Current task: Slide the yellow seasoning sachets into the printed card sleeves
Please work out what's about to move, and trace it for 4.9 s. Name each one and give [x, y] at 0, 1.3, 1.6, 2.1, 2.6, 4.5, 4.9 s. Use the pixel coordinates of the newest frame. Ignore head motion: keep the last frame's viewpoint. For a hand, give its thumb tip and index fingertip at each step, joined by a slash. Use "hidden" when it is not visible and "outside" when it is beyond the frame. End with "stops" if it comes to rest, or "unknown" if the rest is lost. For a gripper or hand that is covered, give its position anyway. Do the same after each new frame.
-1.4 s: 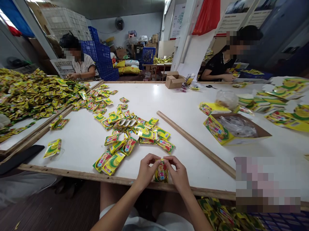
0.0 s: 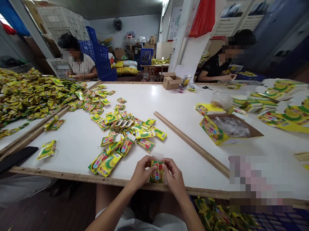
yellow-green printed card sleeve: [157, 171] [159, 174] [226, 206] hidden hidden hidden hidden
yellow-green printed card sleeve: [126, 147] [126, 147] [125, 146] [146, 161] [151, 170] hidden hidden
yellow-green printed card sleeve: [145, 133] [145, 133] [145, 133] [145, 133] [145, 133] [145, 135] [151, 169]
left hand: [157, 165]/[157, 162] [153, 162]/[155, 159] [130, 148]/[129, 142] [146, 165]/[141, 154] [149, 165]/[150, 156] [151, 139]/[150, 134] [150, 163]/[147, 154]
right hand: [163, 163]/[161, 161] [166, 165]/[163, 165] [226, 185]/[225, 184] [160, 166]/[163, 159] [157, 163]/[154, 160] [202, 184]/[201, 181] [157, 163]/[158, 157]

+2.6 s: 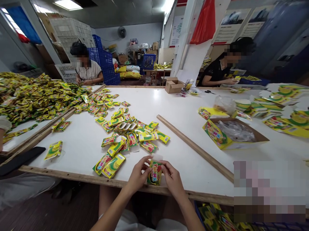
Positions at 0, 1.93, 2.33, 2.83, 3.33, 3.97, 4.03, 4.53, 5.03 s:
yellow-green printed card sleeve: [148, 136] [149, 137] [155, 171] [152, 171] [152, 172] [152, 173] [152, 173] [156, 174] hidden
left hand: [153, 167]/[153, 158] [154, 142]/[153, 136] [154, 165]/[150, 156] [150, 165]/[151, 159] [152, 161]/[151, 159] [151, 165]/[153, 164] [151, 165]/[153, 164] [156, 168]/[158, 167] [151, 156]/[156, 145]
right hand: [161, 165]/[157, 163] [207, 188]/[205, 185] [161, 165]/[161, 160] [158, 161]/[157, 156] [154, 161]/[153, 161] [157, 165]/[157, 161] [158, 165]/[159, 161] [160, 166]/[159, 165] [214, 196]/[216, 194]

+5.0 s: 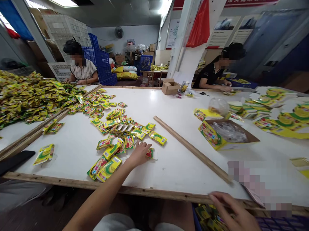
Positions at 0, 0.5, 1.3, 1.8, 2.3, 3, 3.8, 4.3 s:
yellow-green printed card sleeve: [148, 153] [157, 176] [158, 177] [158, 178] hidden hidden hidden hidden
yellow-green printed card sleeve: [128, 141] [128, 141] [128, 141] [128, 141] [129, 140] [151, 177] stops
left hand: [148, 158]/[153, 147] [154, 170]/[152, 164] [156, 166]/[157, 164] [154, 170]/[158, 167] [129, 147]/[138, 146] [151, 170]/[150, 166] [151, 166]/[151, 165] [151, 163]/[151, 164]
right hand: [211, 198]/[212, 195] [159, 168]/[159, 163] [161, 165]/[159, 165] [165, 171]/[162, 170] unknown

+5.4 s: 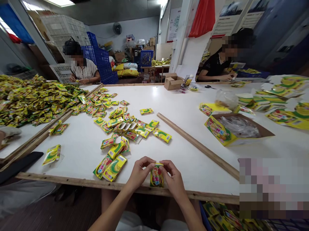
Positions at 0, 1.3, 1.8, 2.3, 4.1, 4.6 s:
yellow-green printed card sleeve: [116, 150] [116, 148] [155, 176] [152, 175] hidden hidden
yellow-green printed card sleeve: [114, 168] [114, 168] [114, 168] [114, 168] [118, 167] [149, 179]
left hand: [155, 164]/[156, 163] [122, 146]/[121, 138] [152, 167]/[152, 160] [150, 166]/[150, 165] [121, 168]/[121, 156] [151, 177]/[150, 163]

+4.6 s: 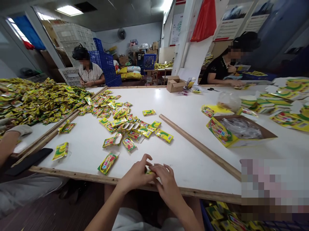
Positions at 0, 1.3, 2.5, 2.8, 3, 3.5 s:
yellow-green printed card sleeve: [151, 172] [156, 171] [193, 180] hidden hidden hidden
yellow-green printed card sleeve: [108, 162] [108, 162] [108, 162] [119, 158] [147, 165] [155, 170]
left hand: [153, 173]/[152, 161] [155, 162]/[156, 162] [130, 159]/[128, 152] [123, 163]/[117, 152] [150, 169]/[142, 155] [154, 167]/[152, 158]
right hand: [157, 178]/[150, 169] [160, 163]/[159, 162] [197, 172]/[196, 172] [205, 186]/[206, 185] [166, 171]/[167, 167] [162, 166]/[161, 160]

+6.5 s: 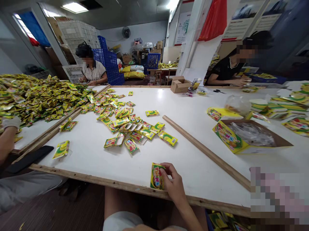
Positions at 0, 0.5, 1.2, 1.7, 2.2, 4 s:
yellow-green printed card sleeve: [158, 176] [173, 184] hidden hidden hidden hidden
yellow-green printed card sleeve: [131, 145] [131, 145] [134, 148] [158, 172] [154, 176] hidden
right hand: [161, 168]/[160, 166] [189, 178]/[186, 175] [169, 186]/[166, 185] [164, 171]/[165, 166] [159, 166]/[158, 162] [211, 191]/[211, 189]

